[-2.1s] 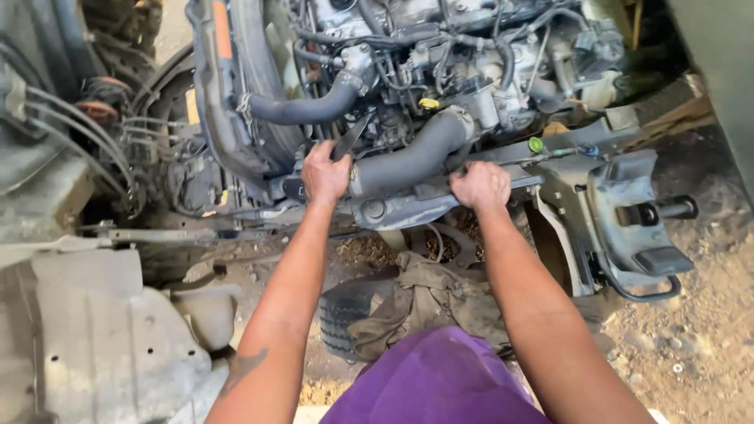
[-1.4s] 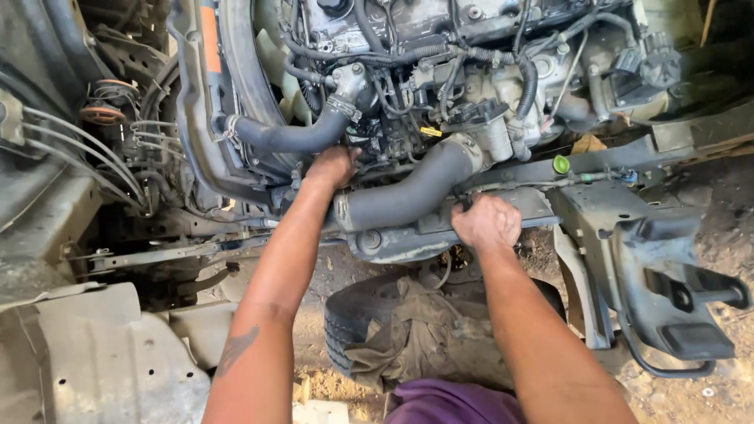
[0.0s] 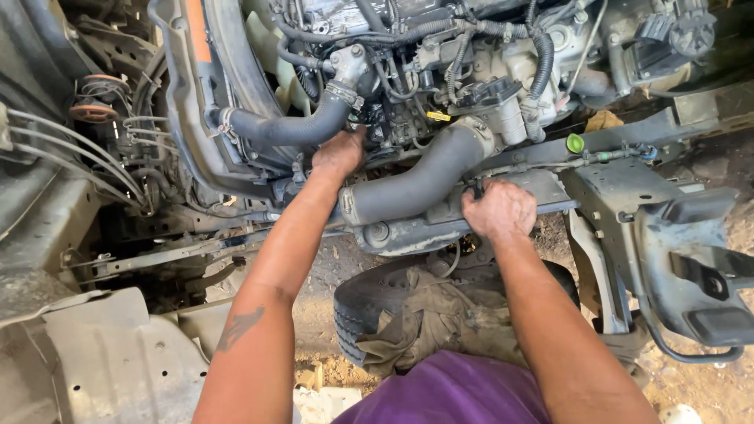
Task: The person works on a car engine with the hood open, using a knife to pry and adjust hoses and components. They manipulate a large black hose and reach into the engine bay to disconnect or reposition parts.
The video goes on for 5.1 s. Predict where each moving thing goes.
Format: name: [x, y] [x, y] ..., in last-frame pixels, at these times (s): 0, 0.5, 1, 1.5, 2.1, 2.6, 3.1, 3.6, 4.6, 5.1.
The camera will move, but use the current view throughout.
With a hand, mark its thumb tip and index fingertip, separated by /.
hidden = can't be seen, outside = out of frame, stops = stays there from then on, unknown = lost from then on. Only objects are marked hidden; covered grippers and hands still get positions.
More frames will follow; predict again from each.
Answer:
left hand: [348, 134]/[359, 130] [356, 151]/[358, 142] [361, 144]/[354, 148] [356, 148]/[351, 148] [364, 131]/[356, 131] [358, 140]/[353, 136] [354, 138]/[340, 138] [348, 134]/[325, 137] [352, 128]/[336, 120] [342, 128]/[326, 119]
right hand: [467, 193]/[480, 196] [468, 193]/[480, 198] [466, 195]/[476, 198] [464, 196]/[474, 199] [466, 194]/[483, 201] [460, 198]/[477, 204] [466, 193]/[481, 201] [409, 180]/[426, 177] [387, 176]/[403, 174] [385, 173]/[403, 172]

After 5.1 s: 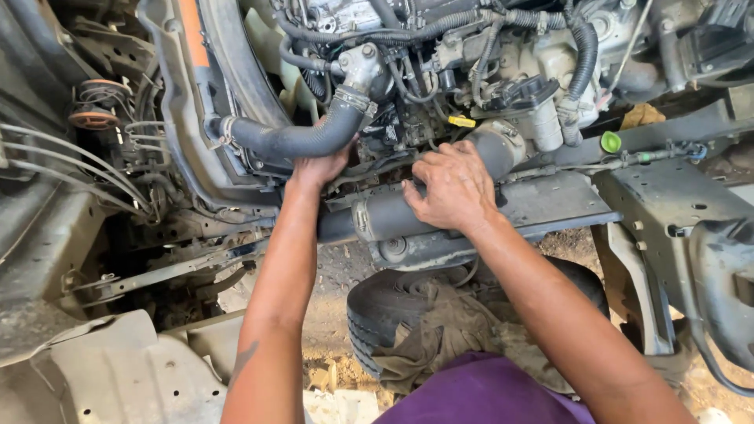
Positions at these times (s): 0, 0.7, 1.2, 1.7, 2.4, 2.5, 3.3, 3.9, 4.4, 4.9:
knife with a broad steel blade: hidden [383, 135] [371, 130] [367, 132] [372, 122] [372, 121] [378, 115] [382, 112] [381, 117] [371, 118]
left hand: [355, 133]/[336, 123] [381, 145]/[377, 132] [377, 138]/[370, 135] [371, 138]/[368, 135] [375, 134]/[370, 124] [375, 139]/[371, 124] [398, 137]/[389, 120] [392, 135]/[387, 118] [378, 150]/[381, 127] [363, 146]/[371, 124]
right hand: [405, 185]/[424, 183] [388, 163]/[404, 163] [360, 149]/[368, 130] [361, 155]/[375, 127] [360, 153]/[375, 117] [359, 151]/[373, 116] [380, 115]/[376, 106] [382, 109]/[382, 101] [373, 119]/[374, 109] [375, 125]/[365, 119]

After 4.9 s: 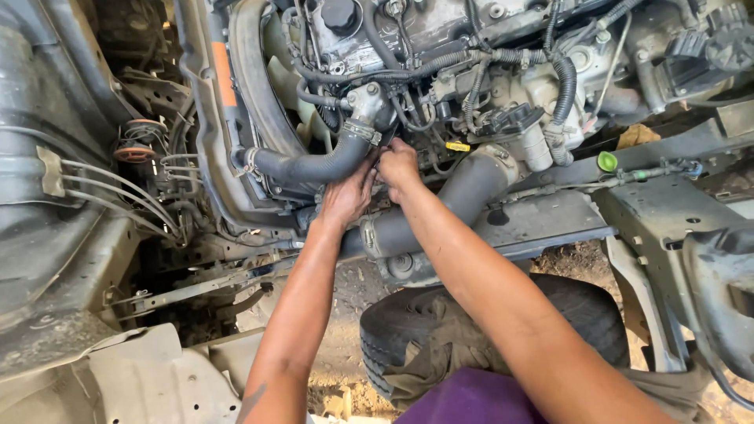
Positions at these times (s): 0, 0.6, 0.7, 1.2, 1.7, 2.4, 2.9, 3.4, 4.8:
knife with a broad steel blade: [382, 144] [389, 140] [385, 144] hidden hidden hidden hidden hidden [425, 164]
left hand: [374, 167]/[381, 148] [384, 164]/[389, 152] [385, 166]/[390, 149] [373, 169]/[377, 160] [378, 167]/[381, 163] [357, 169]/[351, 172] [366, 164]/[363, 169] [364, 157]/[354, 160] [422, 173]/[420, 172]
right hand: [386, 149]/[378, 145] [392, 143]/[387, 142] [391, 143]/[387, 143] [387, 148]/[382, 143] [379, 140]/[376, 144] [367, 161]/[367, 165] [363, 159]/[367, 156] [349, 156]/[360, 144] outside

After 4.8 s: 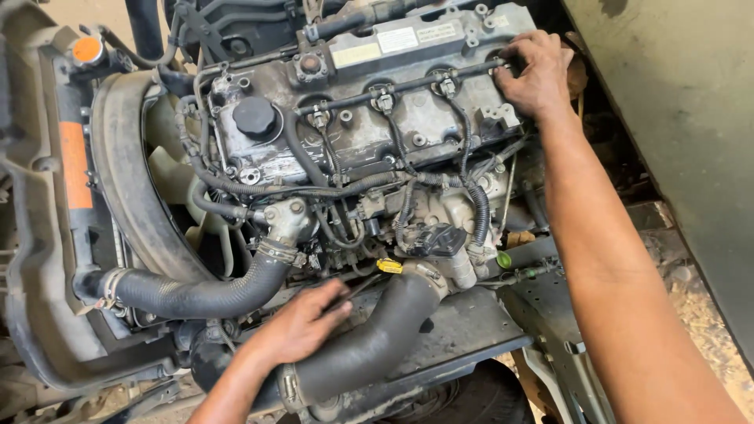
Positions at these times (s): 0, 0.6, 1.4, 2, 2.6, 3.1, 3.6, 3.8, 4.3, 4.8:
knife with a broad steel blade: [351, 292] [520, 35] [512, 52] [514, 49] [515, 48] [491, 64] [372, 145] [370, 154] [365, 142] [368, 141]
left hand: [350, 306]/[345, 300] [488, 53]/[489, 49] [475, 63]/[483, 61] [478, 62]/[485, 57] [480, 64]/[487, 55] [479, 86]/[461, 79] [365, 161]/[349, 141] [356, 172]/[349, 138] [350, 150]/[345, 122] [356, 153]/[346, 130]
right hand: [498, 69]/[502, 56] [511, 60]/[507, 58] [516, 64]/[540, 16] [516, 61]/[538, 14] [517, 63]/[539, 15] [501, 70]/[501, 52] [496, 68]/[499, 53] [495, 68]/[497, 56] [496, 68]/[498, 57] [478, 82]/[452, 72]

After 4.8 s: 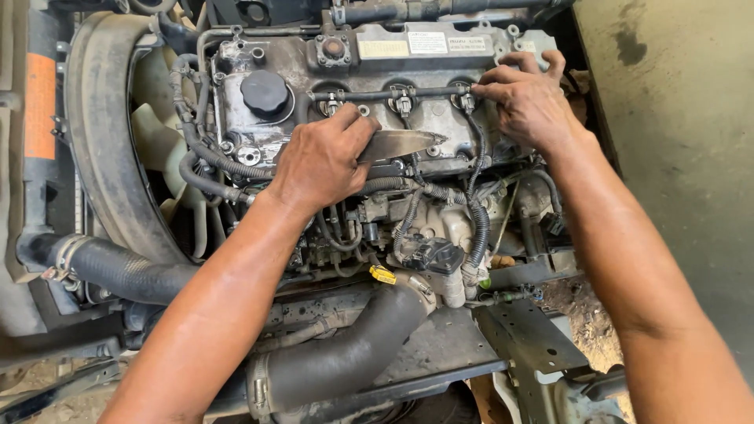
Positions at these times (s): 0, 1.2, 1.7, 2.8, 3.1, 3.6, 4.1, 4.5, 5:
knife with a broad steel blade: [384, 145] [369, 111] [328, 74] [310, 66] [311, 65] [313, 68] [317, 69] [328, 79] [334, 80]
left hand: [369, 155]/[365, 129] [351, 118]/[346, 93] [313, 97]/[304, 67] [307, 83]/[293, 50] [306, 85]/[294, 52] [310, 86]/[299, 58] [311, 87]/[303, 60] [319, 91]/[313, 65] [320, 96]/[316, 66]
right hand: [497, 105]/[472, 90] [443, 112]/[420, 102] [378, 104]/[334, 90] [347, 96]/[331, 84] [346, 100]/[325, 87] [344, 101]/[321, 93] [359, 83]/[339, 83] [422, 94]/[416, 86] [409, 109]/[407, 100]

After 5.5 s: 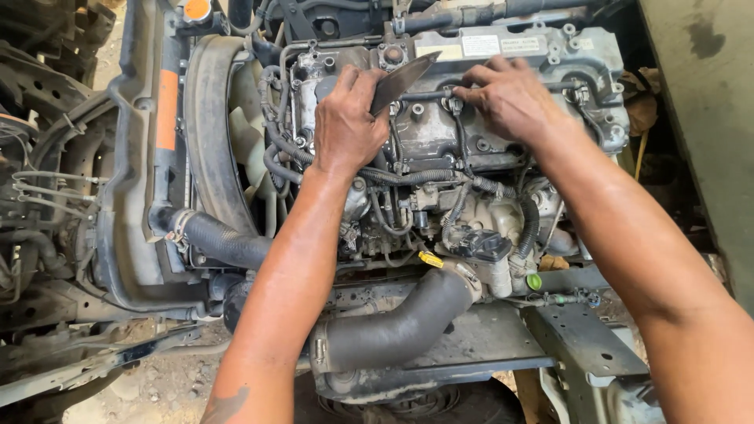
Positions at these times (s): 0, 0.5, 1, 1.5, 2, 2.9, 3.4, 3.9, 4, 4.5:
knife with a broad steel blade: [395, 84] [396, 82] [414, 86] [415, 84] [384, 61] [404, 77] [385, 228] [336, 259] [336, 249] hidden
left hand: [379, 97]/[377, 72] [383, 97]/[379, 71] [387, 92]/[388, 84] [391, 97]/[389, 85] [372, 84]/[357, 54] [393, 98]/[379, 67] [384, 230]/[389, 215] [337, 269]/[319, 260] [338, 260]/[325, 253] [333, 239]/[330, 234]
right hand: [479, 98]/[450, 87] [480, 80]/[461, 58] [466, 89]/[460, 73] [468, 89]/[462, 72] [404, 97]/[408, 91] [449, 96]/[459, 99] [383, 300]/[399, 303] [396, 291]/[412, 302] [396, 289]/[412, 300] [395, 284]/[409, 295]

